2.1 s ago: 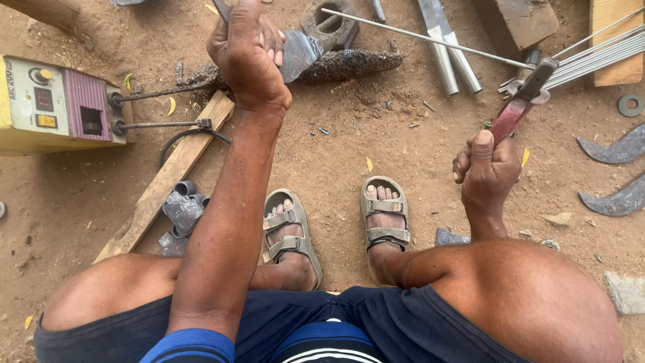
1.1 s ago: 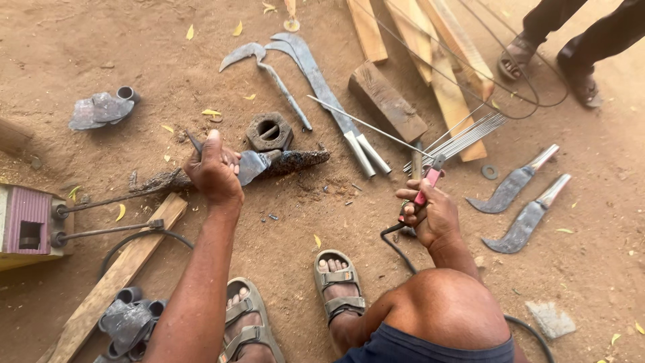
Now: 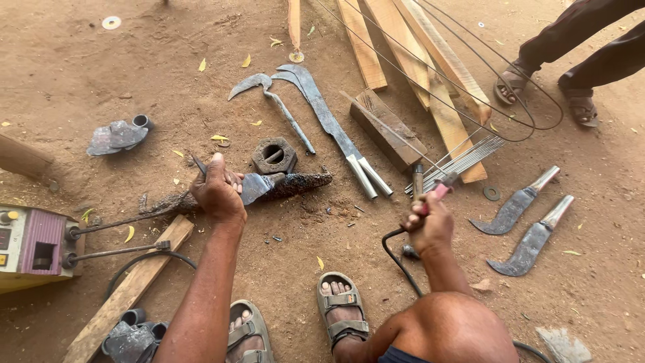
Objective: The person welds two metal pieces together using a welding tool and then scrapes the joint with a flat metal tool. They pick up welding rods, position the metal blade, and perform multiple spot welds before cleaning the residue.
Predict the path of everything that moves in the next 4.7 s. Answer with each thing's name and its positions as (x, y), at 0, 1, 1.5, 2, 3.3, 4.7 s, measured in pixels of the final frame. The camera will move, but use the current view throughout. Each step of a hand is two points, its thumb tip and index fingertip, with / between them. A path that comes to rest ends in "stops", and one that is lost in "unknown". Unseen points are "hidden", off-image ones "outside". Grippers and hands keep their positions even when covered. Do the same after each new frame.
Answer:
curved steel blade with pipe handle: (254, 187) (225, 181) (226, 185) (227, 189) stops
red electrode holder with welding rod: (435, 195) (399, 197) (395, 195) (392, 191) (385, 194) (385, 198)
left hand: (216, 156)/(225, 178) (171, 156)/(187, 174) (175, 161)/(188, 182) (174, 170)/(189, 191) stops
right hand: (435, 194)/(424, 199) (385, 221)/(387, 228) (381, 218)/(385, 225) (379, 217)/(384, 226) (373, 219)/(380, 229) (372, 221)/(379, 205)

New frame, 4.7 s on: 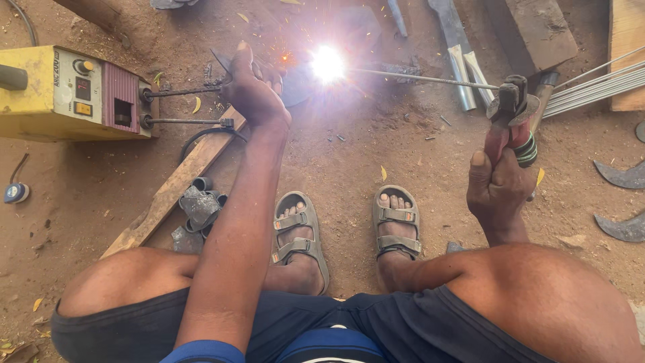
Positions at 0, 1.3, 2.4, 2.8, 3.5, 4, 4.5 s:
red electrode holder with welding rod: (507, 123) (505, 121) (505, 122) (503, 124) (503, 124) (500, 127) (595, 133)
left hand: (243, 47)/(250, 80) (236, 42)/(247, 74) (239, 44)/(247, 77) (240, 48)/(253, 64) (238, 47)/(248, 75) (237, 45)/(248, 75) (242, 50)/(253, 79)
right hand: (476, 152)/(492, 130) (477, 151)/(482, 163) (475, 152)/(481, 151) (475, 152)/(483, 138) (476, 154)/(487, 136) (473, 156)/(481, 150) (555, 152)/(533, 166)

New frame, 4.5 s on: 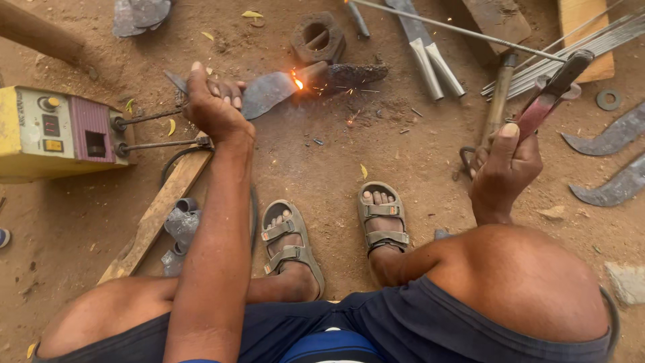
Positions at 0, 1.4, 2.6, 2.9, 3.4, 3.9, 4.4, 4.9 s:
curved steel blade with pipe handle: (266, 93) (319, 96) (290, 131) (291, 133) (296, 135) (290, 140) (321, 121) (334, 195)
red electrode holder with welding rod: (542, 104) (533, 169) (531, 159) (522, 164) stops
left hand: (193, 67)/(209, 95) (250, 47)/(254, 87) (224, 101)/(235, 117) (236, 96)/(247, 115) (236, 96)/(245, 119) (219, 116)/(232, 134) (295, 113)/(291, 120) (312, 264)/(307, 255)
right hand: (510, 127)/(493, 142) (568, 172)/(558, 171) (560, 153)/(550, 159) (552, 181)/(529, 173) (485, 172)/(469, 180) (449, 175)/(440, 184) (437, 179)/(430, 187) (430, 183)/(425, 192)

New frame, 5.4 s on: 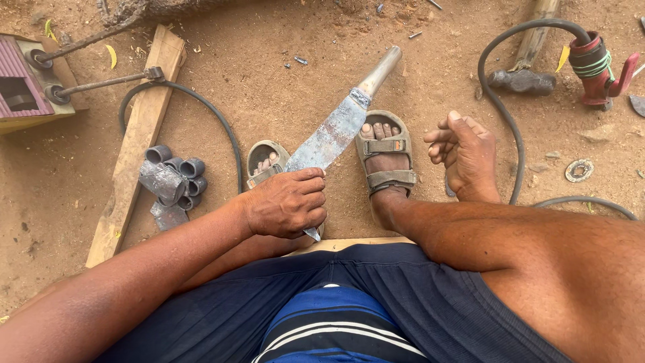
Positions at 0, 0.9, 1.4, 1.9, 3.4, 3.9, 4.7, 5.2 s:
curved steel blade with pipe handle: (331, 138) (342, 117) (331, 49) (267, 36) (329, 14) (329, 5) (341, 10) (311, 40)
small flat dark metal plate: (448, 187) (448, 187) (473, 182) (494, 177) hidden hidden (492, 128) hidden
left hand: (310, 225)/(309, 214) (338, 200)/(320, 202) outside/(221, 38) outside/(139, 36) outside outside outside (192, 28)/(225, 33)
right hand: (454, 113)/(445, 125) (452, 113)/(442, 124) (447, 119)/(440, 130) (445, 139)/(438, 144) (553, 116)/(535, 118) unknown

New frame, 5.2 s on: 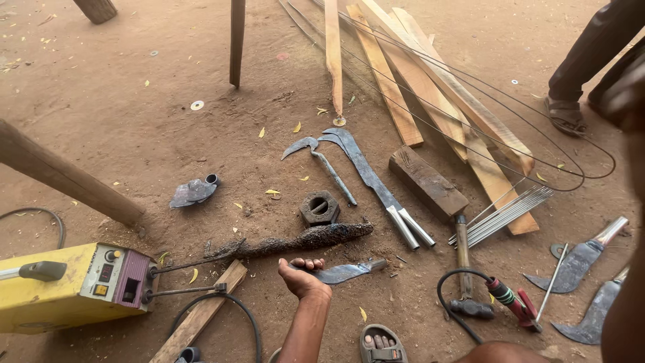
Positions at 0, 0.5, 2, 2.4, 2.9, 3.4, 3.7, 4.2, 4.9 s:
curved steel blade with pipe handle: (341, 273) (336, 274) (334, 278) (328, 277) (330, 272) (332, 276) (320, 271) (372, 287) (355, 268)
small flat dark metal plate: hidden hidden outside (490, 134) (533, 189) (514, 190) (486, 153) (410, 58) (366, 229)
left hand: (279, 262)/(298, 265) (278, 255)/(299, 259) (268, 263)/(291, 262) (268, 265)/(290, 266) (267, 263)/(288, 264) (255, 259)/(277, 259) (251, 249)/(275, 253) (301, 255)/(326, 262) (286, 248)/(310, 254)
right hand: outside outside outside (498, 130)/(488, 131) (546, 192)/(524, 188) (529, 191)/(507, 186) (496, 154)/(484, 150) (417, 63)/(409, 70) (379, 234)/(381, 231)

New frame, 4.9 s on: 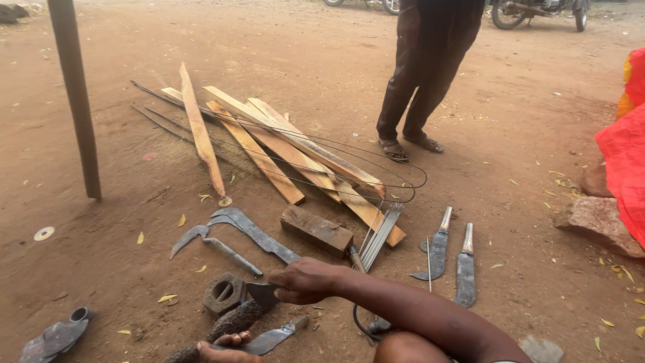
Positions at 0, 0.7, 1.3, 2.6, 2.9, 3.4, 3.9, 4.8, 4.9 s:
curved steel blade with pipe handle: (267, 341) (257, 345) (272, 344) (257, 341) (255, 341) (255, 344) (255, 343) (241, 330) (237, 330)
small flat dark metal plate: (262, 294) (251, 318) (263, 314) (259, 313) (259, 312) (261, 315) (261, 314) (272, 279) (277, 288)
left hand: (181, 355)/(214, 348) (185, 354)/(216, 350) (207, 346)/(226, 338) (195, 343)/(191, 334) (187, 347)/(196, 336) (189, 356)/(208, 336) (191, 352)/(209, 343) (178, 329)/(191, 348) (172, 331)/(185, 350)
right hand: (275, 294)/(277, 291) (269, 316)/(266, 314) (278, 312)/(277, 310) (274, 312)/(276, 309) (275, 312)/(276, 308) (276, 315)/(279, 310) (275, 314)/(278, 310) (285, 281)/(282, 274) (289, 295)/(287, 285)

